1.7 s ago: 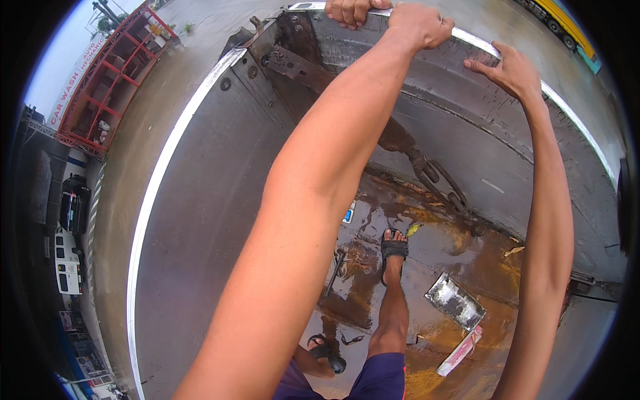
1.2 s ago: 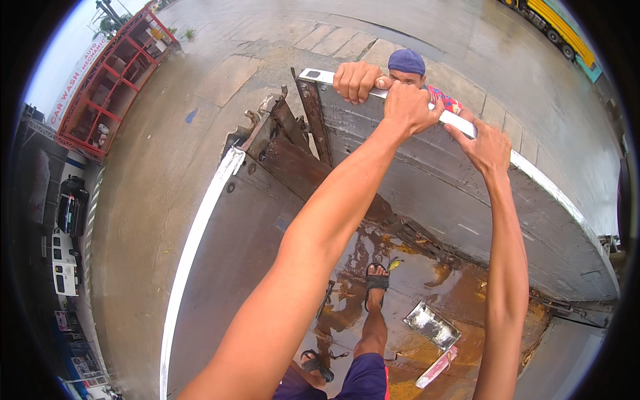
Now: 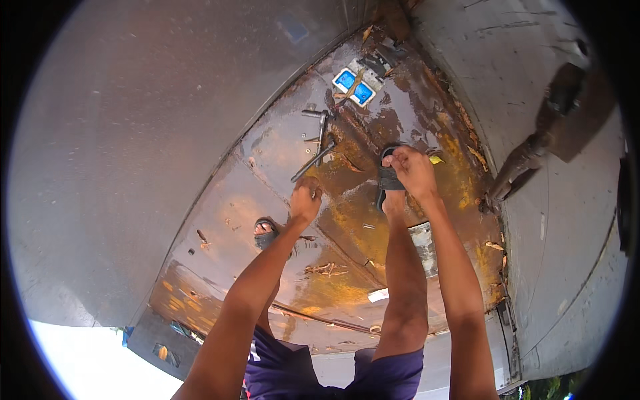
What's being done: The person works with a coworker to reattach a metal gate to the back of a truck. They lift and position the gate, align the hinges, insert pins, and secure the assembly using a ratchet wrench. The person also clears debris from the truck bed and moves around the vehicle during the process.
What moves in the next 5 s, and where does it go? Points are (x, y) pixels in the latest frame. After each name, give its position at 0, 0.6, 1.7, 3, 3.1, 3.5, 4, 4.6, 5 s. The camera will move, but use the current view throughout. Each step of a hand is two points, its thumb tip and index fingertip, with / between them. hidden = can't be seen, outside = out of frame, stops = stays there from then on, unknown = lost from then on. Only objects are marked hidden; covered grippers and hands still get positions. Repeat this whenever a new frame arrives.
ratchet and socket wrench bunch: (319, 148) (315, 148) (301, 263) (261, 311) (212, 346) (143, 360) (145, 312) (137, 321) (136, 323)
small brass-colored bolt: (311, 140) (311, 140) (317, 150) (297, 238) (250, 317) (100, 369) (95, 308) hidden hidden
left hand: (317, 190)/(314, 180) (324, 157)/(316, 147) (311, 279)/(313, 282) (277, 315)/(282, 319) (237, 342)/(242, 348) (156, 360)/(158, 351) (146, 308)/(148, 304) (132, 309)/(144, 311) (130, 312)/(144, 320)
right hand: (390, 158)/(394, 156) (348, 116)/(351, 115) (326, 157)/(327, 147) (297, 234)/(297, 228) (270, 294)/(264, 286) (106, 331)/(112, 335) (103, 300)/(108, 300) (136, 316)/(129, 308) (138, 316)/(132, 309)

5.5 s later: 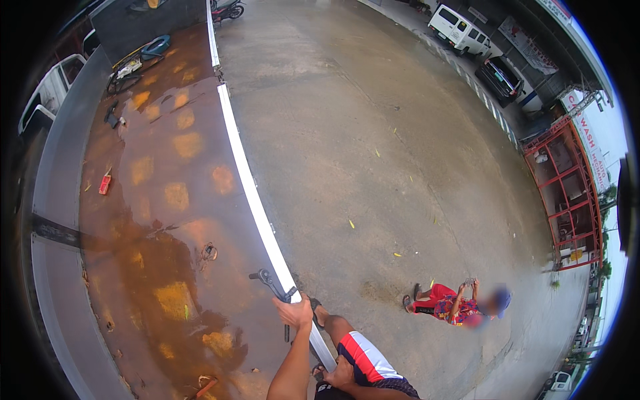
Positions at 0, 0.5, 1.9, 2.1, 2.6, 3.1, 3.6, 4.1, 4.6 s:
ratchet and socket wrench bunch: (278, 292) (304, 309) (284, 258) (284, 254) (278, 253) (277, 250) (279, 246) stops
left hand: (301, 294)/(279, 298) (324, 296)/(299, 303) (305, 251)/(283, 257) (303, 247)/(281, 255) (297, 246)/(277, 255) (296, 244)/(277, 253) (302, 241)/(279, 247) stops
right hand: (325, 368)/(337, 359) (334, 363)/(347, 354) (261, 196)/(280, 194) (262, 196)/(278, 194) (251, 181)/(264, 186) (252, 188)/(254, 185) (250, 182)/(254, 176) stops

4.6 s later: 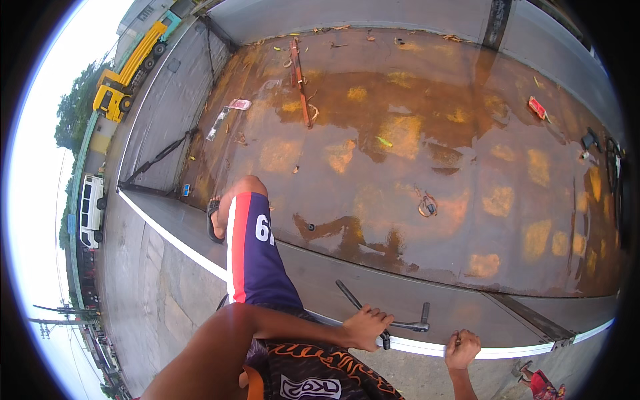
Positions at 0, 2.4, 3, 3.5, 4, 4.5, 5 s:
ratchet and socket wrench bunch: (390, 322) hidden (360, 336) (448, 344) (477, 345) (513, 342) (545, 333)
right hand: (455, 335)/(457, 342) (424, 330)/(421, 329) (384, 398)/(380, 398) (401, 379)/(398, 378) (467, 395)/(462, 396) (494, 383)/(490, 385) (537, 374)/(534, 375)

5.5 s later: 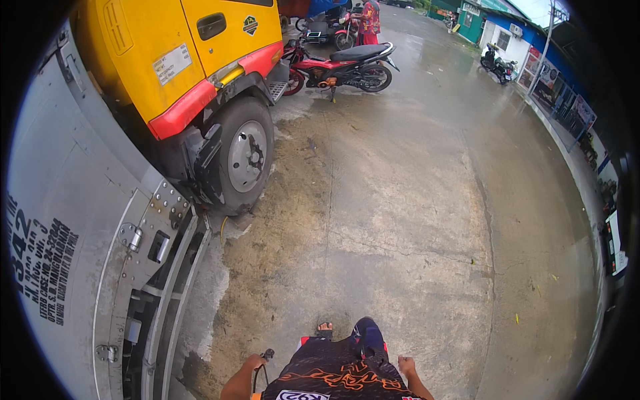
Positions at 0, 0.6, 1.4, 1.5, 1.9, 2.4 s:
ratchet and socket wrench bunch: (265, 358) (289, 221) (289, 107) (288, 103) (276, 101) (292, 94)
left hand: (252, 367)/(246, 372) (287, 224)/(285, 227) (290, 109)/(290, 111) (290, 103)/(289, 105) (278, 100)/(276, 103) (294, 93)/(290, 94)
right hand: (381, 355)/(382, 364) (409, 181)/(412, 191) (358, 144)/(359, 147) (356, 127)/(357, 129) (333, 71)/(334, 75) (366, 112)/(367, 115)

